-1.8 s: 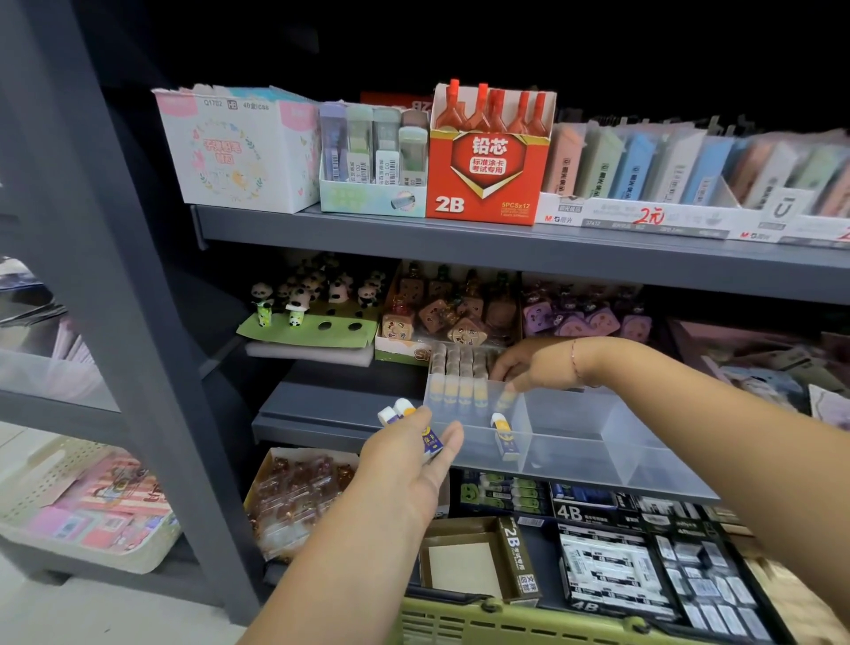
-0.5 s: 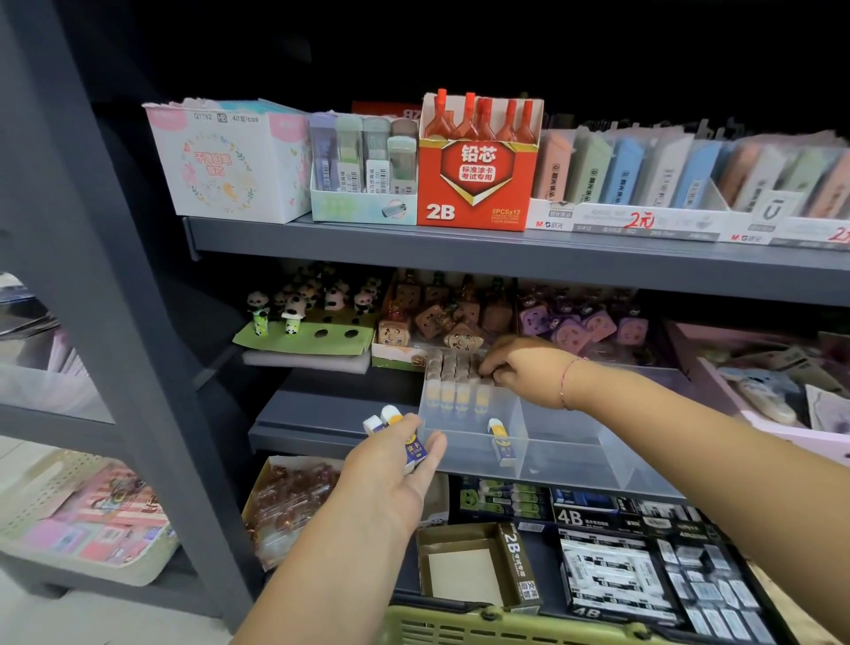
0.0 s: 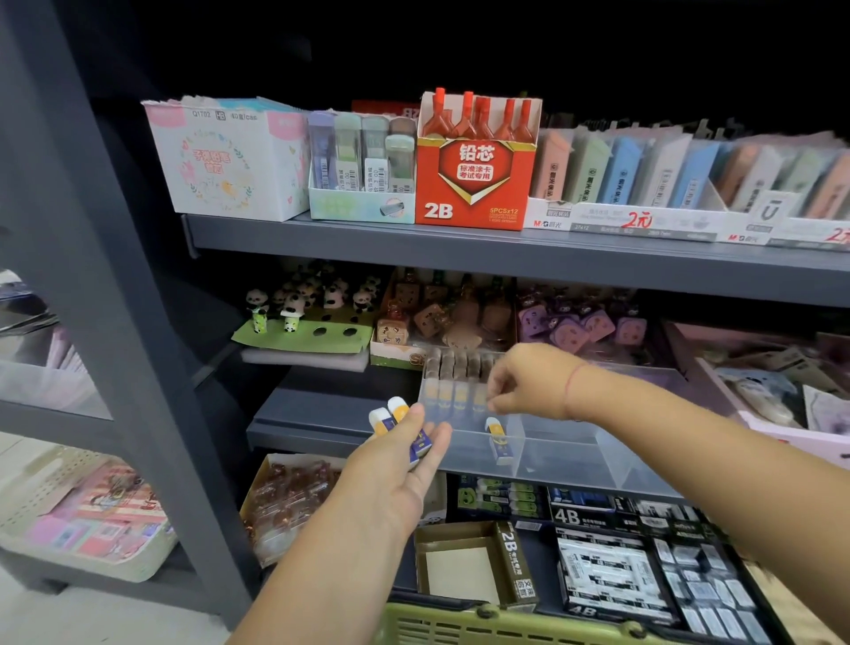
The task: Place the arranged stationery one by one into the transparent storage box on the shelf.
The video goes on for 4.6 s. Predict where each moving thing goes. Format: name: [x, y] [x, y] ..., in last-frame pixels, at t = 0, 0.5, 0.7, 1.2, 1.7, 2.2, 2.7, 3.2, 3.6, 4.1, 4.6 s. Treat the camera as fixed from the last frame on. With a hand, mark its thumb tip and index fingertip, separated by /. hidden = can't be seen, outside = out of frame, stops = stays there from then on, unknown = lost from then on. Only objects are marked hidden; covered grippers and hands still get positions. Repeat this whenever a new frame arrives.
white eraser with blue and yellow sleeve: [498, 439] [498, 439] [501, 449] [485, 441] [506, 363] [501, 371] [500, 374] [490, 386] stops
white eraser with blue and yellow sleeve: [410, 426] [409, 430] [407, 431] [406, 433] [407, 433] [407, 429] [404, 431] [405, 432] [407, 433] [434, 423] [518, 338]
white eraser with blue and yellow sleeve: [388, 428] [385, 432] [384, 433] [383, 433] [384, 433] [385, 430] [380, 429] [381, 430] [383, 431] [411, 433] [417, 421]
left hand: [434, 408]/[436, 413] [432, 414]/[432, 418] [432, 415]/[431, 421] [431, 415]/[430, 419] [430, 414]/[427, 417] [430, 410]/[429, 416] [429, 411]/[426, 418] [428, 410]/[425, 417] [430, 413]/[428, 418] [457, 413]/[462, 416] [457, 406]/[467, 417]
right hand: [487, 402]/[492, 405] [465, 423]/[489, 429] [456, 417]/[482, 425] [459, 414]/[476, 443] [504, 367]/[516, 356] [502, 351]/[498, 350] [501, 363]/[492, 365] [489, 378]/[490, 373] [501, 370]/[491, 378] [491, 369]/[491, 374] [519, 324]/[517, 324]

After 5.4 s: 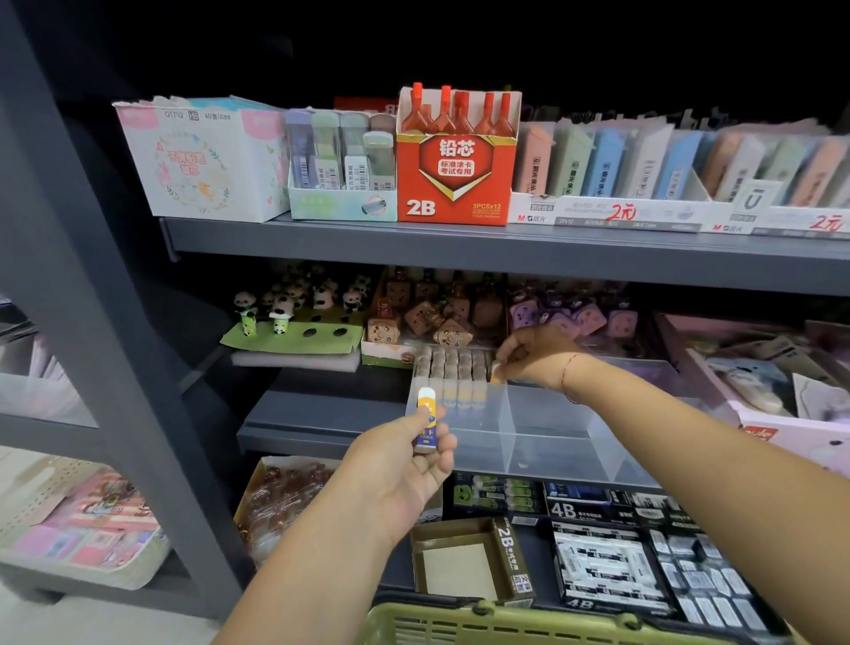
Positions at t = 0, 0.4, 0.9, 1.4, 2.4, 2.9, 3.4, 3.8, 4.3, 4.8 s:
white eraser with blue and yellow sleeve: [426, 419] [434, 413] [433, 415] [447, 409] [497, 365] [495, 385] [495, 394] [495, 394] hidden hidden
left hand: [431, 411]/[454, 415] [442, 412]/[450, 414] [443, 414]/[451, 418] [452, 411]/[458, 417] [439, 401]/[412, 378] [435, 401]/[407, 379] [366, 580]/[340, 542] outside/[343, 634] outside outside
right hand: [494, 377]/[496, 365] [489, 378]/[493, 367] [490, 380]/[491, 370] [466, 350]/[462, 368] [498, 358]/[494, 358] [497, 366]/[495, 370] outside outside outside outside

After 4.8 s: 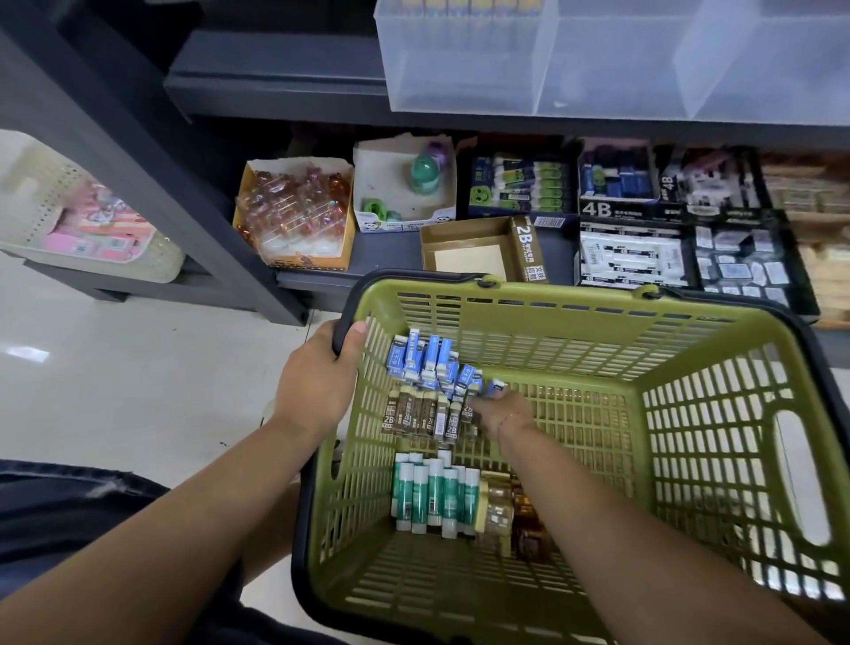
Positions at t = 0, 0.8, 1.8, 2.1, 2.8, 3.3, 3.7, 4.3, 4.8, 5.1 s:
bunch of brown 2B erasers: [452, 419] [440, 421] [444, 415] [493, 388] [611, 152] outside outside [302, 5] outside outside
left hand: [358, 318]/[360, 329] [357, 317]/[361, 334] [357, 320]/[355, 331] [448, 291]/[437, 278] [599, 53]/[669, 93] outside outside outside outside outside
right hand: [464, 400]/[478, 403] [424, 392]/[478, 401] [426, 408]/[464, 398] [462, 372]/[460, 358] [683, 43]/[583, 86] outside outside outside outside outside

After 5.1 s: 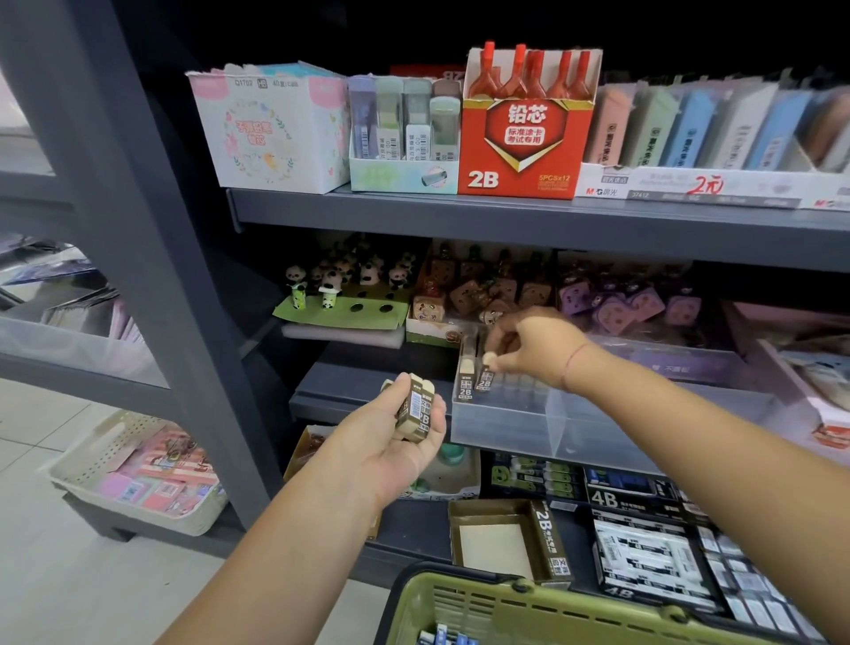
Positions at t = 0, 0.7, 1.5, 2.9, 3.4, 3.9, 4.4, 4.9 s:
bunch of brown 2B erasers: [414, 407] [436, 407] [429, 420] [431, 402] [446, 406] [467, 400] [439, 385] [488, 382]
brown 2B eraser: hidden [449, 403] [499, 373] [498, 384] stops
brown 2B eraser: hidden hidden hidden hidden hidden [494, 406] [526, 384] [526, 385]
left hand: [418, 373]/[434, 389] [444, 374]/[468, 381] [440, 391]/[448, 401] [456, 384]/[473, 394] [473, 390]/[487, 408] [500, 381]/[520, 398] [471, 368]/[468, 396] [487, 392]/[501, 395]
right hand: [488, 368]/[490, 358] [449, 387]/[437, 380] [494, 369]/[498, 361] [520, 367]/[522, 358] [507, 374]/[520, 358] [494, 378]/[493, 381] [520, 375]/[528, 365] [504, 341]/[513, 350]

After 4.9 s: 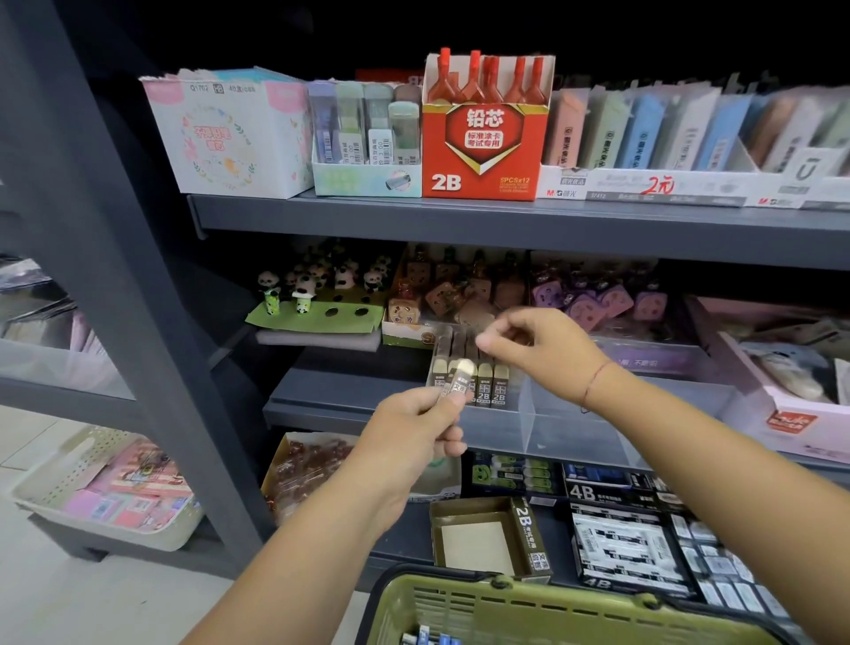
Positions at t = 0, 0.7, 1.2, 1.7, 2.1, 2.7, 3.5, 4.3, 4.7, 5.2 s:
bunch of brown 2B erasers: [460, 382] [516, 371] [514, 387] stops
bunch of brown 2B erasers: hidden hidden hidden outside outside outside outside outside [530, 589] [428, 439]
brown 2B eraser: hidden hidden hidden hidden hidden hidden hidden hidden [534, 571] [501, 366]
left hand: [458, 392]/[472, 395] [441, 402]/[424, 373] [444, 403]/[423, 372] [412, 522]/[400, 489] [387, 644]/[361, 619] [387, 642]/outside [388, 640]/outside [543, 577]/[554, 589] [536, 508]/[533, 522] [453, 393]/[443, 405]
right hand: [474, 341]/[484, 350] [511, 355]/[505, 352] [504, 383]/[517, 359] [477, 579]/[486, 588] outside outside outside outside/[497, 616] [515, 562]/[499, 521] [479, 354]/[485, 332]

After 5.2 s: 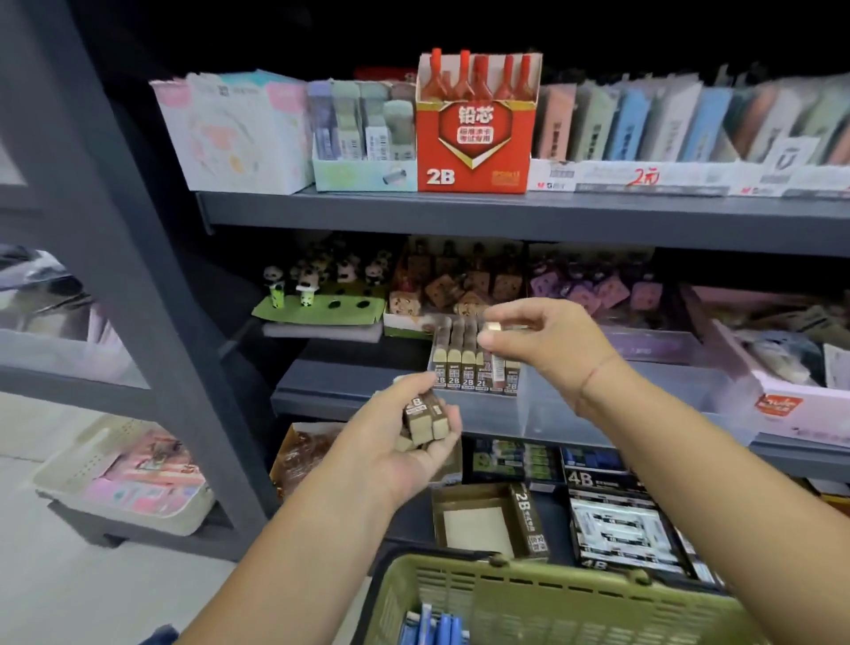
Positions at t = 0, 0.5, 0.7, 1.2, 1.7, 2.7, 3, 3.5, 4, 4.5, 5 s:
bunch of brown 2B erasers: [424, 416] [388, 405] [388, 406] [390, 411] [409, 414] [406, 416] [418, 412] [413, 420] [424, 413] [430, 418] [426, 423]
brown 2B eraser: [495, 352] [448, 368] [442, 373] [436, 373] stops
brown 2B eraser: hidden hidden hidden hidden [441, 404] [456, 373] [452, 368] stops
brown 2B eraser: hidden hidden hidden hidden hidden hidden [442, 399] [493, 351] [472, 373] stops
brown 2B eraser: hidden hidden hidden hidden hidden hidden hidden hidden [452, 401] [469, 401] [486, 376]
left hand: [450, 377]/[440, 390] [417, 363]/[408, 375] [414, 368]/[409, 378] [418, 377]/[418, 385] [438, 376]/[443, 384] [445, 388]/[444, 397] [460, 387]/[462, 395] [453, 395]/[452, 403] [461, 395]/[465, 403] [471, 399]/[471, 400] [464, 402]/[460, 407]
right hand: [474, 341]/[481, 320] [443, 366]/[439, 355] [440, 365]/[435, 354] [426, 352]/[445, 358] [433, 394]/[432, 384] [451, 367]/[456, 356] [443, 347]/[452, 350] [481, 339]/[490, 333] [468, 364]/[468, 351] [464, 375]/[458, 371] [486, 367]/[479, 359]

